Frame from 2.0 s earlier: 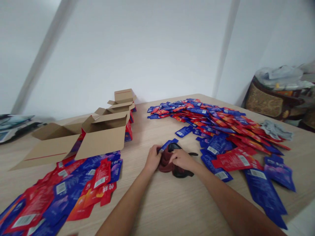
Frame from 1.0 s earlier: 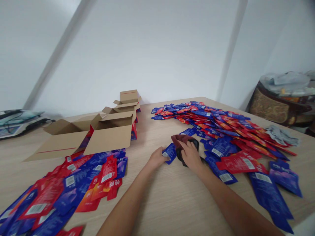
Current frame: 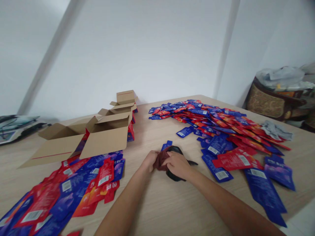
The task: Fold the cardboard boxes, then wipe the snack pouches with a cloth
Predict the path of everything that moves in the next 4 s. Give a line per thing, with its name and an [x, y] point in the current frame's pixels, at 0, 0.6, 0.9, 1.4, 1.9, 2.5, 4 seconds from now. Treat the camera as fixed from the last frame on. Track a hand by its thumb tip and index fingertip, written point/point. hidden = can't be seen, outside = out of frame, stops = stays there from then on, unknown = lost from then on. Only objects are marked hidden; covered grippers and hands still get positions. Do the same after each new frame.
maroon and grey cloth: [170, 161] [180, 152] [179, 154] [178, 149] [172, 152] [164, 155] [163, 157]
blue snack pouch: [166, 147] [159, 148] [128, 161] [107, 163] [121, 161] stops
left hand: [162, 156]/[165, 156] [166, 160]/[164, 151] [142, 171]/[136, 162] [120, 172]/[116, 164] [168, 142]/[168, 143] [158, 138]/[157, 140] [157, 156]/[157, 153]
right hand: [169, 166]/[162, 168] [183, 147]/[177, 146] [181, 148]/[176, 146] [180, 147]/[176, 142] [178, 149]/[173, 140] [175, 146]/[172, 138] [173, 162]/[171, 159]

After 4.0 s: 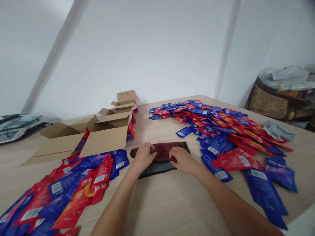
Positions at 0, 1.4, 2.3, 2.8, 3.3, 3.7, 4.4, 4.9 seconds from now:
maroon and grey cloth: [161, 156] [157, 161] [159, 157] [162, 160] [161, 157] [159, 156] [162, 158] [165, 156]
blue snack pouch: [185, 132] [185, 132] [185, 132] [185, 132] [174, 135] [176, 145] [158, 150] [174, 141]
left hand: [155, 155]/[156, 152] [128, 158]/[138, 156] [148, 141]/[155, 143] [155, 152]/[154, 143] unknown
right hand: [171, 162]/[170, 158] [180, 147]/[179, 146] [177, 141]/[168, 139] [170, 149]/[168, 148] [171, 141]/[170, 139] [181, 141]/[180, 137] [163, 155]/[158, 148] [171, 147]/[172, 142]

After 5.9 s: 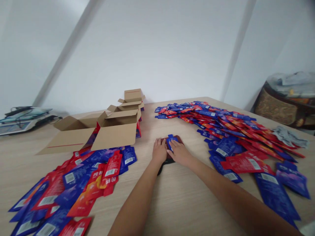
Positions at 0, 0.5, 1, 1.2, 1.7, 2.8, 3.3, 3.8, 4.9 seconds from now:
maroon and grey cloth: [169, 152] [172, 152] [169, 152] [170, 151] [170, 151] [169, 152] [173, 150] stops
blue snack pouch: [172, 143] [180, 146] [173, 141] [174, 148] [173, 142] [169, 143] [179, 140] [127, 177] [127, 177]
right hand: [168, 150]/[169, 143] [181, 144]/[177, 140] [172, 149]/[171, 143] [175, 161]/[172, 151] [176, 143]/[176, 138] [171, 143]/[175, 139] [180, 138]/[182, 135] [159, 140]/[157, 134] [198, 128]/[193, 123]

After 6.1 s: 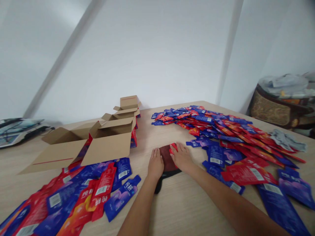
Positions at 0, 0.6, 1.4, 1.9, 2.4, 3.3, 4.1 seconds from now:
red snack pouch: [173, 149] [169, 156] [183, 155] [180, 151] [167, 156] [165, 156] [176, 161]
right hand: [171, 154]/[171, 146] [167, 147]/[165, 139] [184, 152]/[184, 145] [177, 148]/[178, 140] [167, 152]/[169, 146] [168, 156]/[162, 149] [178, 162]/[171, 152]

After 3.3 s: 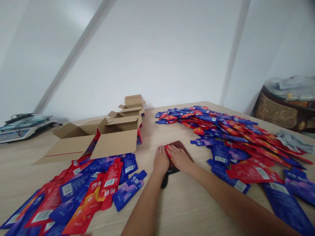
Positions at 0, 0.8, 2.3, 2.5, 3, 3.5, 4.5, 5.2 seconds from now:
red snack pouch: [169, 153] [181, 158] [148, 169] [133, 182] stops
blue snack pouch: [202, 142] [202, 142] [202, 142] [202, 142] [189, 135] [170, 148] [171, 148] [180, 145]
right hand: [173, 153]/[167, 146] [184, 158]/[177, 148] [166, 147]/[162, 139] [186, 145]/[182, 138] [191, 137]/[188, 130] [172, 154]/[171, 147] [171, 151]/[171, 144] [185, 148]/[179, 139]

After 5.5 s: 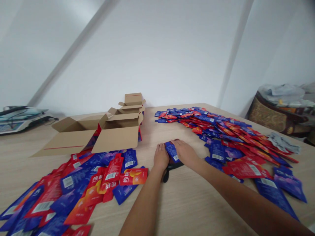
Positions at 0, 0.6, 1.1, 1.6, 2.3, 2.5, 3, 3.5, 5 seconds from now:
blue snack pouch: [172, 151] [171, 144] [181, 151] [174, 144] [179, 153] [167, 148] [136, 160] stops
blue snack pouch: [218, 153] [218, 153] [218, 153] [218, 153] [218, 153] [218, 153] [210, 148] [203, 144] [172, 148]
right hand: [177, 150]/[171, 143] [171, 147]/[170, 143] [182, 149]/[177, 140] [172, 151]/[171, 144] [185, 158]/[176, 152] [173, 144]/[170, 141] [198, 147]/[202, 139] [207, 145]/[200, 134] [174, 146]/[173, 141]

